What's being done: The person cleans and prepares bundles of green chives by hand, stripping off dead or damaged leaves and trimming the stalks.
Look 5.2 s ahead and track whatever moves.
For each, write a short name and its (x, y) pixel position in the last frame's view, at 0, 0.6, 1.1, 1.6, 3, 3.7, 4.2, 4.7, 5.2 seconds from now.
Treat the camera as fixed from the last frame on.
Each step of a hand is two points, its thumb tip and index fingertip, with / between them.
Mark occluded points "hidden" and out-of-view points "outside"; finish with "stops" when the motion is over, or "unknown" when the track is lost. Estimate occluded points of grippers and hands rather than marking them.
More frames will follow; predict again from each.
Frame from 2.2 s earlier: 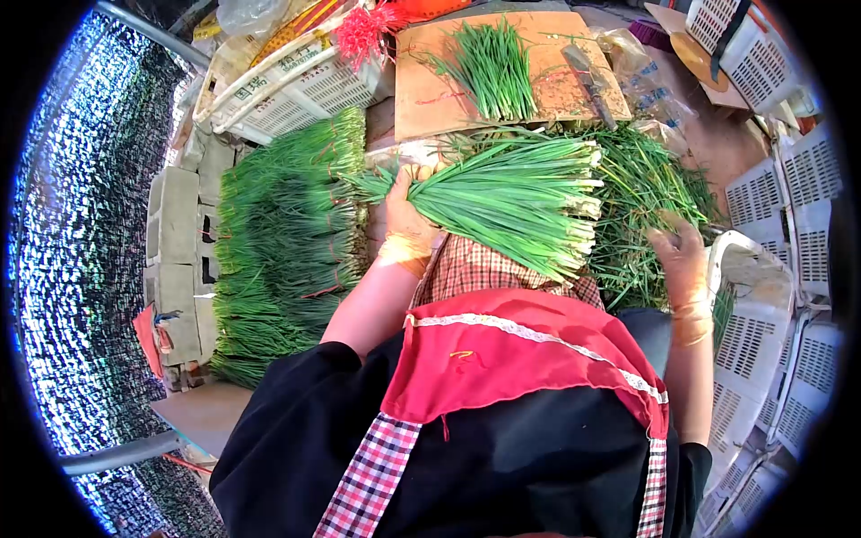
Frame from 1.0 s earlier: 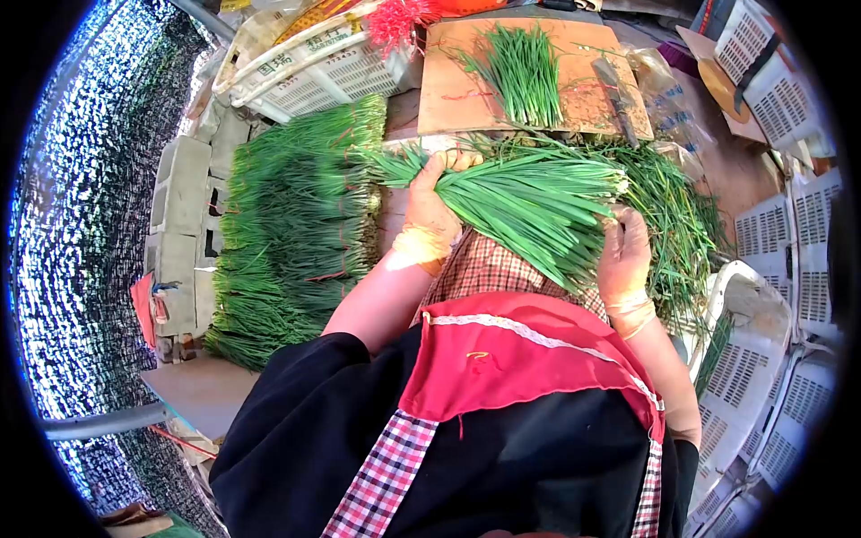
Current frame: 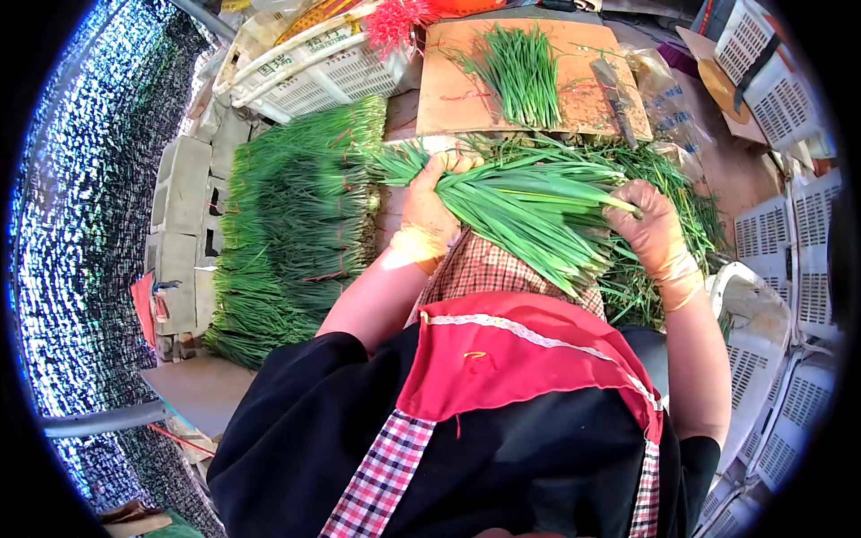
bunch of green chives: (518, 204) (522, 204) (523, 211) (524, 212) (523, 221) stops
left hand: (441, 154)/(453, 163) (435, 157)/(448, 162) (427, 161)/(439, 175) stops
right hand: (607, 214)/(614, 203) (717, 251)/(713, 252) (597, 219)/(593, 210) (621, 216)/(630, 207) (619, 206)/(620, 207) (623, 225)/(635, 208) (619, 218)/(617, 220) (718, 259)/(721, 260) (643, 229)/(640, 236)

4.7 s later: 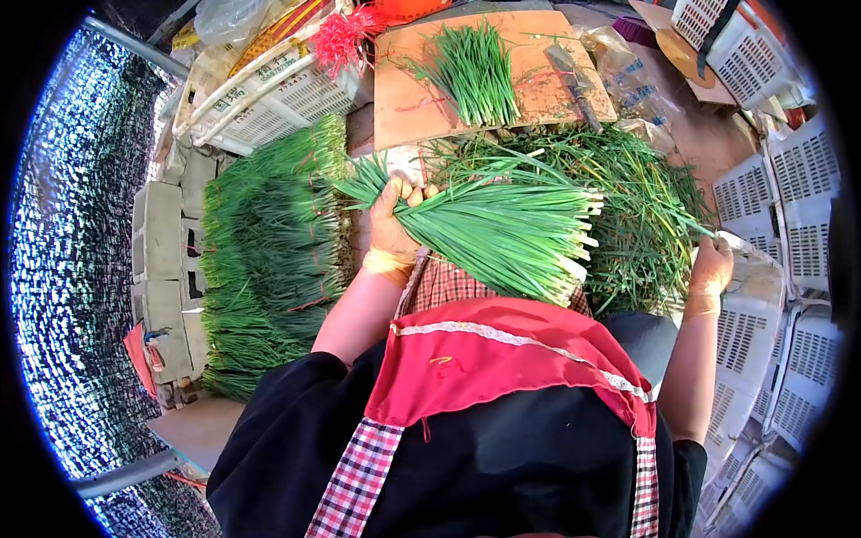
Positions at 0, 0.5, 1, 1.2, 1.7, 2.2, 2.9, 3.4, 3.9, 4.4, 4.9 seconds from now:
bunch of green chives: (490, 227) (492, 228) (475, 230) (479, 230) (481, 234) (489, 232) (447, 227) (444, 226) (446, 226) (439, 214) (432, 220)
left hand: (391, 180)/(401, 199) (389, 179)/(399, 201) (390, 186)/(398, 205) (385, 186)/(394, 205) (379, 187)/(393, 207) (389, 184)/(398, 205) (406, 179)/(420, 195) (400, 168)/(410, 187) (399, 169)/(407, 180) (393, 166)/(440, 132) (399, 173)/(432, 165)
right hand: (700, 234)/(703, 233) (615, 219)/(613, 226) (558, 206)/(559, 191) (635, 206)/(620, 205) (668, 255)/(670, 254) (650, 288)/(653, 279) (522, 216)/(522, 218) (533, 230)/(531, 210) (549, 228)/(516, 191) (557, 207)/(555, 196) (524, 200)/(522, 204)

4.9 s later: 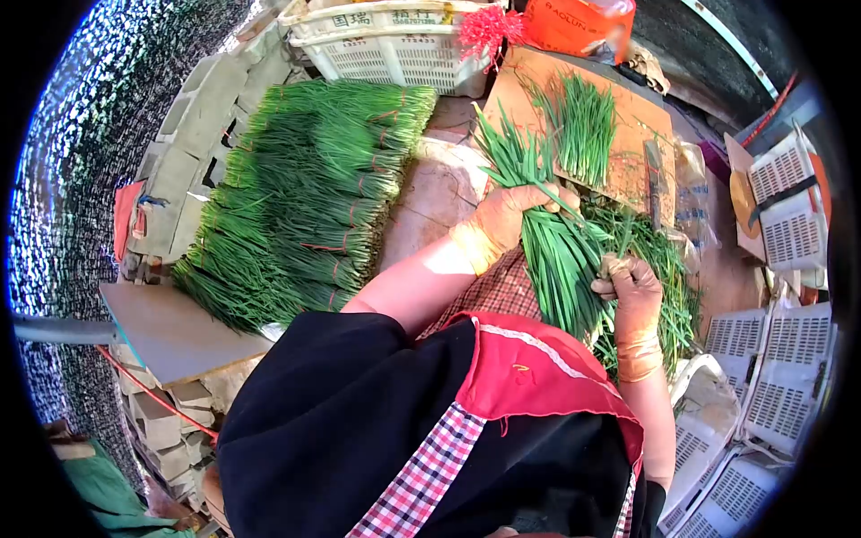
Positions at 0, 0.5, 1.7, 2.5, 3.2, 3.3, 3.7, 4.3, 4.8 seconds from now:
bunch of green chives: (549, 239) (550, 233) (578, 159) (716, 299) (607, 211) (602, 210) (613, 209) (613, 193) (619, 221)
single chive stalk: hidden hidden hidden hidden hidden hidden hidden (706, 283) (740, 270)
left hand: (548, 189)/(569, 197) (540, 177)/(551, 191) (606, 135)/(609, 143) (759, 273)/(760, 271) (567, 132)/(584, 133) (562, 132)/(582, 132) (583, 127)/(598, 130) (567, 111)/(584, 109) (589, 116)/(600, 130)
right hand: (613, 260)/(608, 263) (650, 266)/(652, 257) (586, 252)/(583, 146) (709, 315)/(689, 269) (699, 314)/(695, 294) (680, 299)/(677, 280) (696, 292)/(697, 286) (720, 312)/(713, 311) (742, 317)/(734, 310)

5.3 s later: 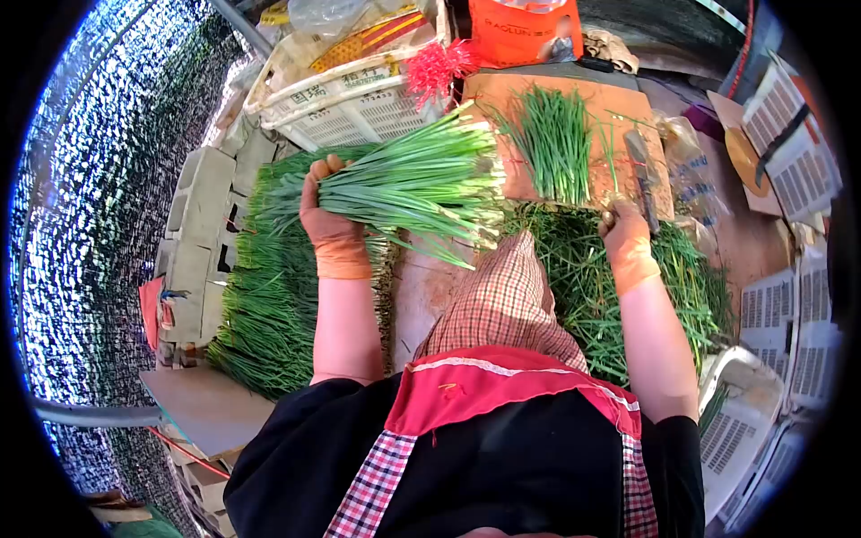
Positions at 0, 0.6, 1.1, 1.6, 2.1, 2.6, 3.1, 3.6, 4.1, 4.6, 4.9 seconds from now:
bunch of green chives: (401, 186) (449, 169) (532, 189) (578, 224) (578, 234) (584, 245) (569, 216) (581, 238) (583, 215) (589, 226) (590, 225)
left hand: (309, 177)/(318, 168) (356, 144)/(367, 137) (422, 137)/(440, 127) (464, 149)/(483, 137) (473, 152)/(492, 151) (477, 149)/(497, 146) (462, 133)/(482, 136) (488, 145)/(505, 139) (482, 133)/(499, 132) (494, 147)/(511, 146) (504, 147)/(522, 151)
right hand: (618, 193)/(613, 203) (549, 184)/(558, 162) (741, 287)/(745, 273) (694, 330)/(692, 315) (736, 350)/(728, 353) (704, 332)/(698, 300) (742, 352)/(731, 350) (683, 322)/(691, 294) (716, 377)/(720, 374) (655, 340)/(667, 305) (676, 325)/(671, 306)

